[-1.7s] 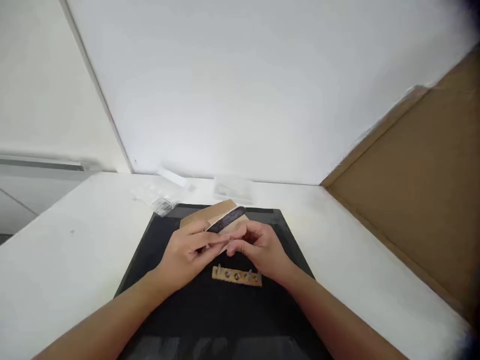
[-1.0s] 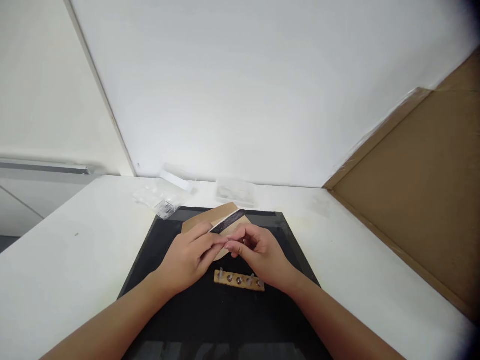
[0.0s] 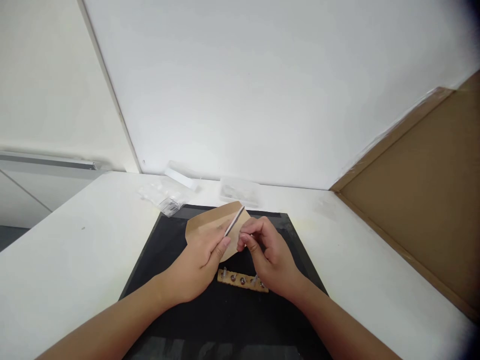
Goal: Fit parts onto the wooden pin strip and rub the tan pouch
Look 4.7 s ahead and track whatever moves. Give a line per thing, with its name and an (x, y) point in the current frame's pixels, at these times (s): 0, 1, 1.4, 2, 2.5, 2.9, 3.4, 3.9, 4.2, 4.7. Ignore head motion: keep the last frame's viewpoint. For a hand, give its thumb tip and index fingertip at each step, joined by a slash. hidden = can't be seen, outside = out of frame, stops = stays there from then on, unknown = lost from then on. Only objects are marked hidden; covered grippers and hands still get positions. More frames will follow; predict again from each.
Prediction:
dark grey nail file: (230, 228) (232, 239) (232, 240) (232, 238) (234, 237) (234, 239) (233, 240) (233, 240) (234, 238) (225, 218)
clear artificial nail tip: (239, 233) (240, 232) (238, 235) (239, 232) (241, 233) (242, 233) (239, 236) (241, 232) (246, 227) (254, 215)
left hand: (233, 239)/(247, 231) (238, 247)/(237, 262) (236, 248)/(238, 260) (236, 246)/(229, 264) (237, 247)/(236, 265) (237, 250)/(238, 265) (237, 248)/(239, 264) (236, 249)/(234, 266) (234, 253)/(238, 262) (218, 233)/(228, 212)
right hand: (246, 234)/(246, 236) (245, 233)/(245, 236) (242, 236)/(243, 242) (244, 234)/(245, 240) (245, 233)/(245, 240) (247, 233)/(248, 240) (246, 234)/(245, 239) (247, 232)/(247, 239) (249, 227)/(252, 238) (256, 215)/(258, 223)

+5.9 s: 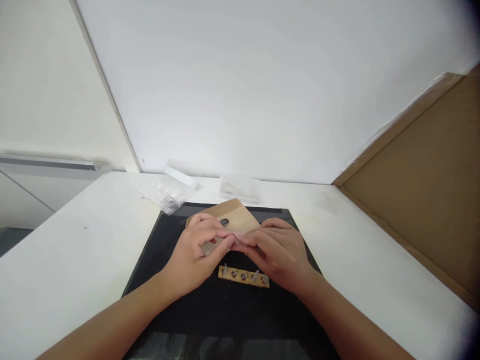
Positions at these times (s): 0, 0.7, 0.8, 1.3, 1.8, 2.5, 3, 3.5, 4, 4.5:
clear artificial nail tip: (235, 237) (238, 244) (239, 245) (240, 250) (239, 272) (236, 271) (236, 271) (236, 272) (238, 274) (236, 271)
left hand: (232, 239)/(236, 240) (238, 246)/(239, 247) (239, 247)/(238, 249) (234, 244)/(235, 250) (227, 241)/(223, 249) (227, 243)/(225, 250) stops
right hand: (240, 245)/(240, 243) (236, 251)/(241, 243) (237, 253)/(242, 244) (237, 261)/(246, 249) (234, 293)/(247, 271) (231, 288)/(245, 269) (233, 279)/(245, 270) (233, 278)/(244, 270) (236, 288)/(245, 271) (238, 282)/(239, 268)

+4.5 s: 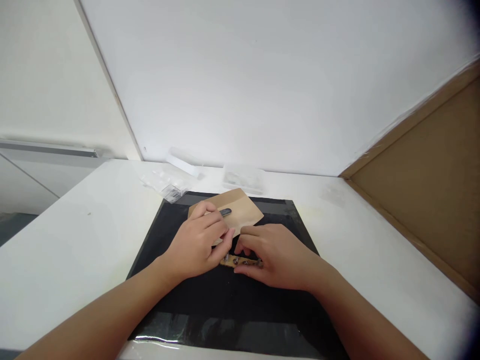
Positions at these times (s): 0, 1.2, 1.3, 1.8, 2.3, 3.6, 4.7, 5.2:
clear artificial nail tip: (238, 258) (241, 247) (244, 248) (237, 256) (236, 261) stops
right hand: (240, 269)/(241, 255) (250, 251)/(248, 251) (252, 248)/(250, 247) (245, 259)/(244, 260) (241, 265)/(246, 267) (240, 269)/(243, 268) (241, 266)/(243, 264) (239, 265)/(243, 268)

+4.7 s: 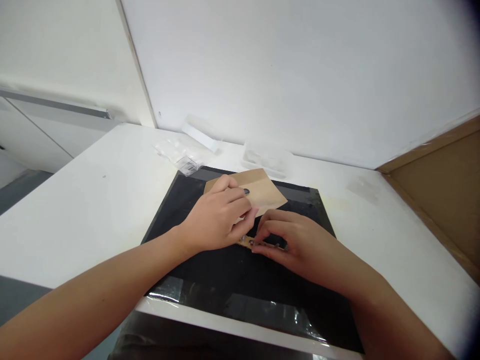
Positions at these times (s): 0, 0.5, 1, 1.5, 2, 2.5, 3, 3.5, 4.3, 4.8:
clear artificial nail tip: (253, 243) (253, 243) (255, 243) (256, 240) (256, 240) (255, 241) (265, 228) (270, 216) (266, 215) (267, 229)
left hand: (255, 210)/(244, 220) (254, 211)/(244, 220) (254, 211)/(244, 220) (254, 206)/(244, 215) (241, 197)/(252, 178) (242, 201)/(251, 184) (247, 207)/(258, 195) (263, 219)/(267, 215) (260, 225)/(267, 225) (262, 232)/(267, 233)
right hand: (258, 247)/(260, 246) (256, 247)/(260, 250) (259, 250)/(260, 248) (275, 218)/(269, 217) (265, 239)/(262, 231) (255, 248)/(251, 237) (268, 238)/(261, 220) (279, 222)/(283, 205) (276, 232)/(267, 214) (272, 244)/(265, 222)

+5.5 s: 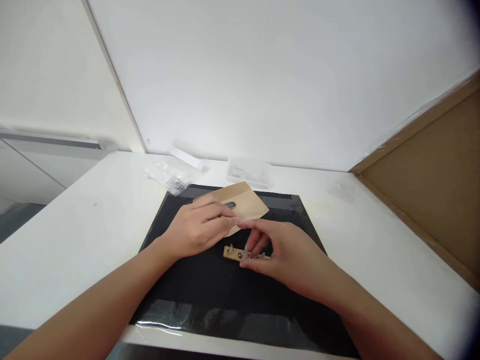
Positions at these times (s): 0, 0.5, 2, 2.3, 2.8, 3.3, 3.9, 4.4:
right hand: (243, 263)/(236, 230) (241, 264)/(236, 217) (244, 263)/(237, 235) (245, 262)/(239, 237) (245, 259)/(241, 239) (246, 259)/(239, 240) (246, 256)/(240, 243) (246, 255)/(247, 251)

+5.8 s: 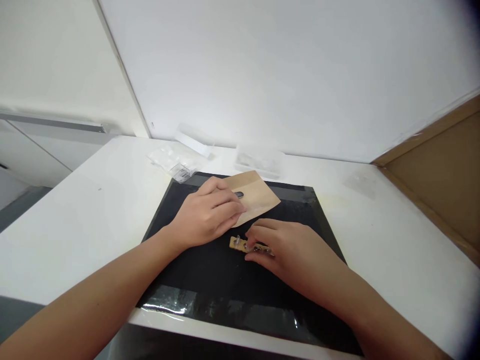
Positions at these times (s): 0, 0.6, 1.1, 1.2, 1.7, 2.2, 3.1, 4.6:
clear artificial nail tip: (248, 248) (248, 246) (248, 245) (248, 245) (249, 245) (248, 241) (246, 245) (254, 225)
left hand: (238, 211)/(242, 211) (238, 212)/(243, 210) (237, 212)/(244, 210) (237, 211)/(245, 210) (237, 211)/(245, 210) (236, 212)/(242, 210) (237, 212)/(244, 211) (257, 221)/(251, 227)
right hand: (252, 251)/(255, 252) (252, 251)/(254, 256) (250, 251)/(255, 254) (251, 252)/(255, 253) (253, 256)/(255, 248) (257, 257)/(260, 234) (250, 249)/(251, 248) (255, 233)/(253, 216)

